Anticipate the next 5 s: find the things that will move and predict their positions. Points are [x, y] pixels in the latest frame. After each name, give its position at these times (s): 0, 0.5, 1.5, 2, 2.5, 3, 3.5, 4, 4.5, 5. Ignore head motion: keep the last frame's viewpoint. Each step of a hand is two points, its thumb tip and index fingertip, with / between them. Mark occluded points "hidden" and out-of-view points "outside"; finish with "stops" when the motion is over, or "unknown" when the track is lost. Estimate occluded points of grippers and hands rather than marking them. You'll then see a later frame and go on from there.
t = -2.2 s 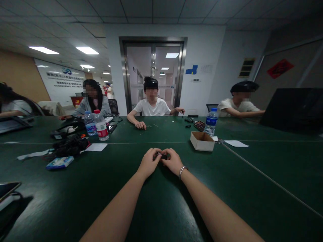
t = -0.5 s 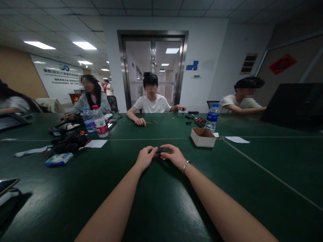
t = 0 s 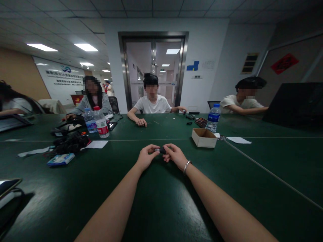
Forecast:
right hand: [163, 146]/[163, 147] [162, 147]/[163, 149] [161, 151]/[162, 149] [163, 149]/[163, 149] [163, 149]/[163, 149] [162, 149]/[163, 150] [162, 150]/[163, 150] [162, 150]/[162, 150] [161, 153]/[161, 151] [162, 153]/[162, 150]

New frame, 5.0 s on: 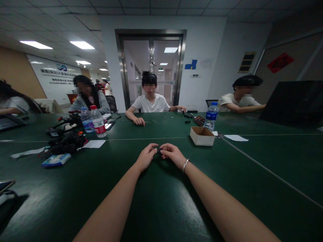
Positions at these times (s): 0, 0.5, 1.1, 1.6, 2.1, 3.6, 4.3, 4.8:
left hand: [156, 148]/[158, 147] [156, 148]/[158, 147] [158, 148]/[157, 148] [157, 148]/[157, 154] [158, 149]/[157, 148] [157, 148]/[158, 149] [160, 151]/[158, 154] [159, 154]/[157, 154]
right hand: [160, 152]/[160, 148] [161, 153]/[160, 148] [161, 151]/[161, 147] [161, 151]/[161, 147] [161, 151]/[161, 148] [161, 152]/[162, 148] [157, 158]/[158, 154] [156, 157]/[156, 150]

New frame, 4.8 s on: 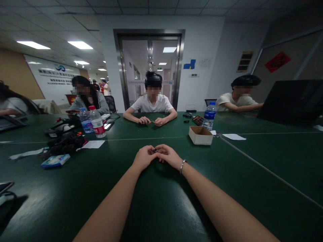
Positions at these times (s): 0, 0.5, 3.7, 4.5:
left hand: [158, 154]/[156, 153] [159, 159]/[155, 156] [155, 154]/[154, 153] [150, 146]/[149, 146]

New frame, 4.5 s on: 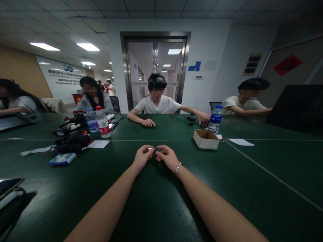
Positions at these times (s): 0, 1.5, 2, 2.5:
left hand: [155, 149]/[153, 148] [153, 146]/[151, 154] [156, 152]/[153, 149] [155, 150]/[152, 151]

